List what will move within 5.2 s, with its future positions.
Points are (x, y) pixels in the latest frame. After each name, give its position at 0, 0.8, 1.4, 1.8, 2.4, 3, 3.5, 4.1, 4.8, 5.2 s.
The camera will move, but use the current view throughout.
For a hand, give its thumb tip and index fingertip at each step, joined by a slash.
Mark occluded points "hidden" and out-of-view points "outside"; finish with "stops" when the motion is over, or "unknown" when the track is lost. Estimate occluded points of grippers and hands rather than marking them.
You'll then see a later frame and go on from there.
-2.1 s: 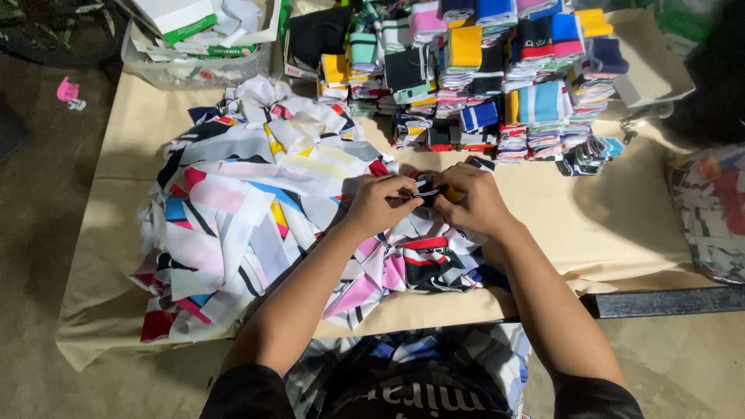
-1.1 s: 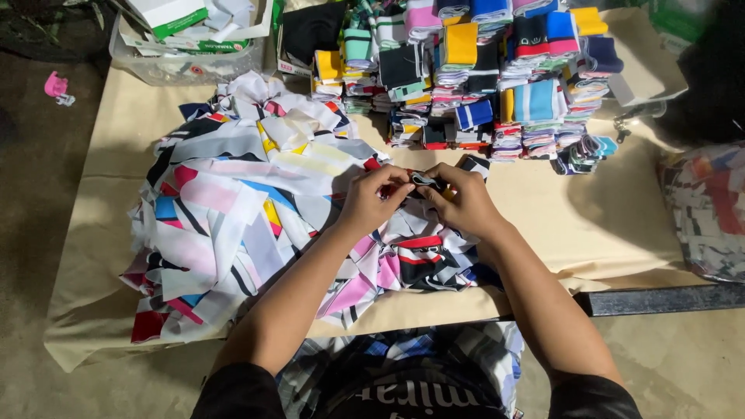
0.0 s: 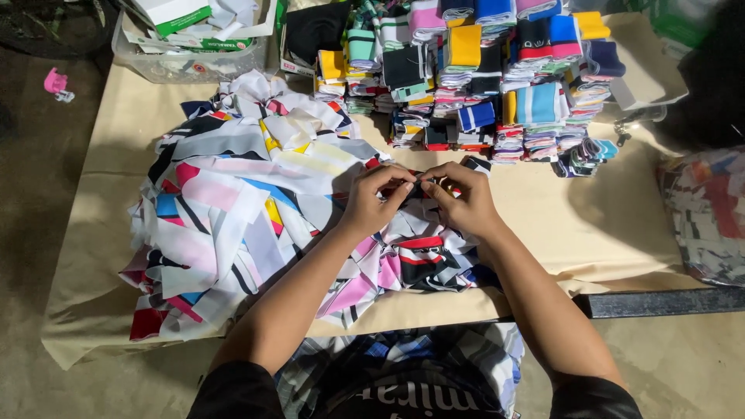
folded black fabric strip with red stripe: (419, 189) (412, 184) (420, 193) (418, 191) (422, 193) (412, 195) (420, 191) (415, 189) (412, 175) (413, 178)
left hand: (412, 180)/(415, 181) (413, 183)/(413, 176) (419, 198)/(428, 177) (421, 197)/(424, 180) (429, 200)/(422, 186) (422, 193)/(423, 190) (424, 190)/(431, 183) (406, 179)/(420, 178) (402, 171)/(404, 169) (409, 172)/(405, 176)
right hand: (422, 184)/(419, 179) (423, 194)/(418, 186) (436, 197)/(435, 186) (428, 198)/(419, 169) (434, 200)/(426, 187) (423, 202)/(415, 179) (428, 197)/(425, 197) (421, 196)/(420, 206) (495, 181)/(492, 171) (464, 169)/(483, 141)

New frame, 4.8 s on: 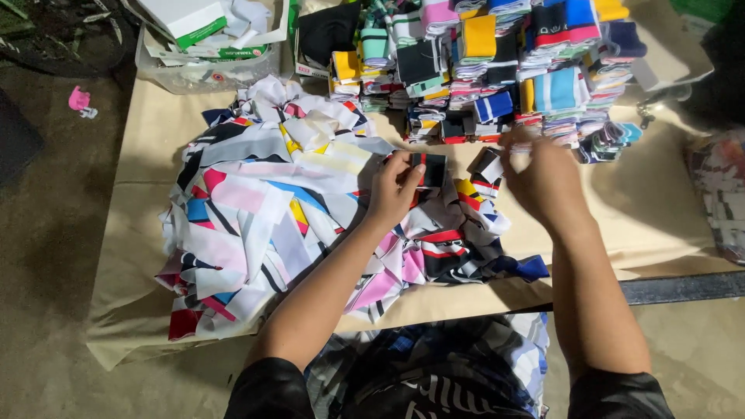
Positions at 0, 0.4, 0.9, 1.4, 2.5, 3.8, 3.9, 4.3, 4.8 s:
left hand: (418, 167)/(419, 165) (424, 167)/(421, 171) (416, 164)/(417, 166) (423, 173)/(422, 169) (423, 173)/(422, 170) (418, 172)/(428, 177) (419, 170)/(425, 180) (412, 166)/(421, 179) (428, 171)/(419, 188)
right hand: (512, 171)/(508, 161) (479, 160)/(497, 131) (423, 176)/(427, 171) (433, 171)/(429, 175) (436, 176)/(425, 163) (446, 173)/(432, 172) (446, 173)/(431, 171) (443, 175)/(428, 177) (446, 175)/(429, 179)

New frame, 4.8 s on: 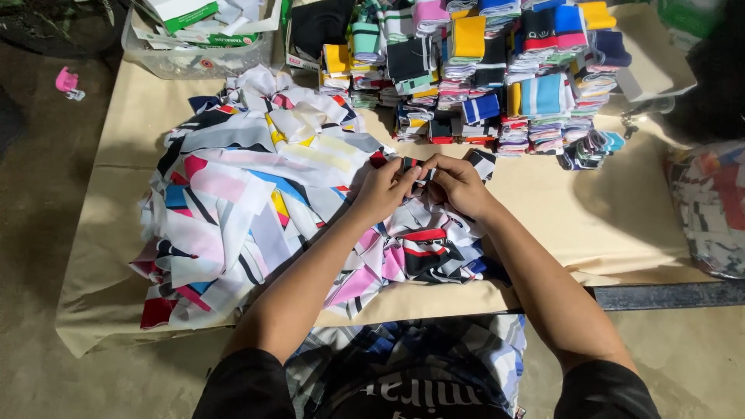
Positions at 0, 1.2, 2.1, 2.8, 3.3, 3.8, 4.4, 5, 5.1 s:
folded black fabric strip with red stripe: (416, 170) (414, 176) (415, 173) (412, 170) (418, 167) (454, 143) (524, 163) stops
right hand: (435, 175)/(417, 178) (409, 178)/(413, 197) (424, 166)/(422, 189) (426, 166)/(425, 147) (422, 170)/(418, 163) (467, 149)/(459, 145) (540, 162)/(538, 154) (525, 161)/(532, 153) (508, 183)/(512, 172)

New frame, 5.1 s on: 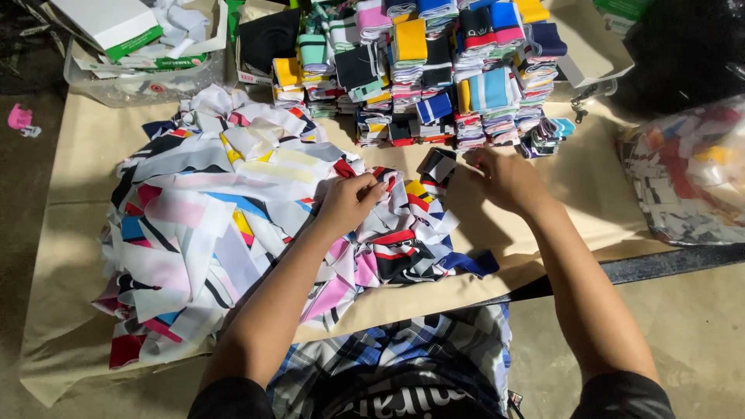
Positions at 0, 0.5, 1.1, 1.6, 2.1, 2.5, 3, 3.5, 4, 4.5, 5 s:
folded black fabric strip with red stripe: (481, 159) (486, 160) (487, 151) (459, 159) (377, 177) (383, 174) (378, 170) (380, 172) (383, 174) (380, 179) (379, 193)
left hand: (384, 184)/(374, 198) (383, 184)/(375, 197) (384, 185)/(376, 197) (388, 187)/(382, 182) (382, 185)/(387, 162) (383, 182)/(380, 172) (372, 173)/(370, 166) (376, 177)/(374, 171) (373, 175)/(369, 171) (371, 169)/(371, 170) (381, 179)/(381, 175)
right hand: (470, 176)/(472, 166) (499, 164)/(507, 157) (494, 158)/(497, 151) (468, 156)/(469, 152) (382, 168)/(381, 170) (390, 171)/(390, 175) (382, 177)/(383, 176) (384, 177)/(382, 179) (382, 169)/(381, 175) (376, 179)/(377, 175) (377, 192)/(376, 173)

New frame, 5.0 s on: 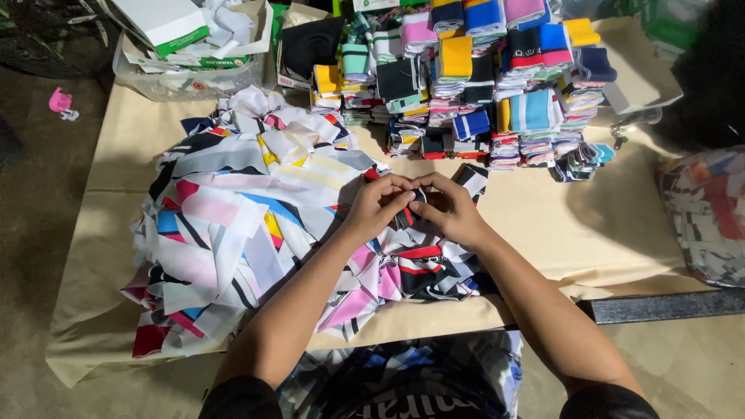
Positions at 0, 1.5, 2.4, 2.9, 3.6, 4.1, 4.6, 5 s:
folded black fabric strip with red stripe: (411, 207) (413, 196) (409, 193) (416, 186) (416, 182) (414, 184) (410, 183) (414, 177)
right hand: (409, 206)/(409, 187) (421, 195)/(409, 182) (416, 195)/(413, 198) (410, 196)/(412, 178) (419, 186)/(411, 185) (420, 188)/(413, 186) (424, 183)/(417, 183) (426, 176)/(421, 177)

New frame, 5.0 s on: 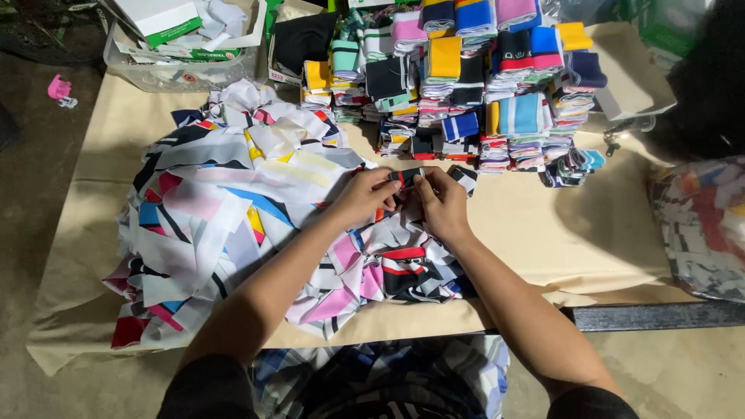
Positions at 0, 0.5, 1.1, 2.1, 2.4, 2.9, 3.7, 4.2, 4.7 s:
folded black fabric strip with red stripe: (406, 178) (421, 144) stops
black and white fabric piece: (463, 178) hidden hidden (458, 185) (441, 169) (428, 176) (424, 187) (415, 179) (424, 180)
left hand: (397, 184)/(400, 180) (419, 148)/(413, 148) (419, 142)/(403, 146) (437, 201)/(450, 181) (434, 173)/(437, 167) (420, 176)/(418, 167) (423, 187)/(427, 188) (413, 173)/(404, 173) (424, 181)/(421, 165)
right hand: (418, 177)/(414, 179) (428, 169)/(421, 170) (442, 168)/(432, 164) (511, 154)/(506, 150) (497, 157)/(492, 152) (441, 166)/(442, 166) (433, 175)/(434, 168) (417, 183)/(424, 161) (438, 185)/(430, 168)

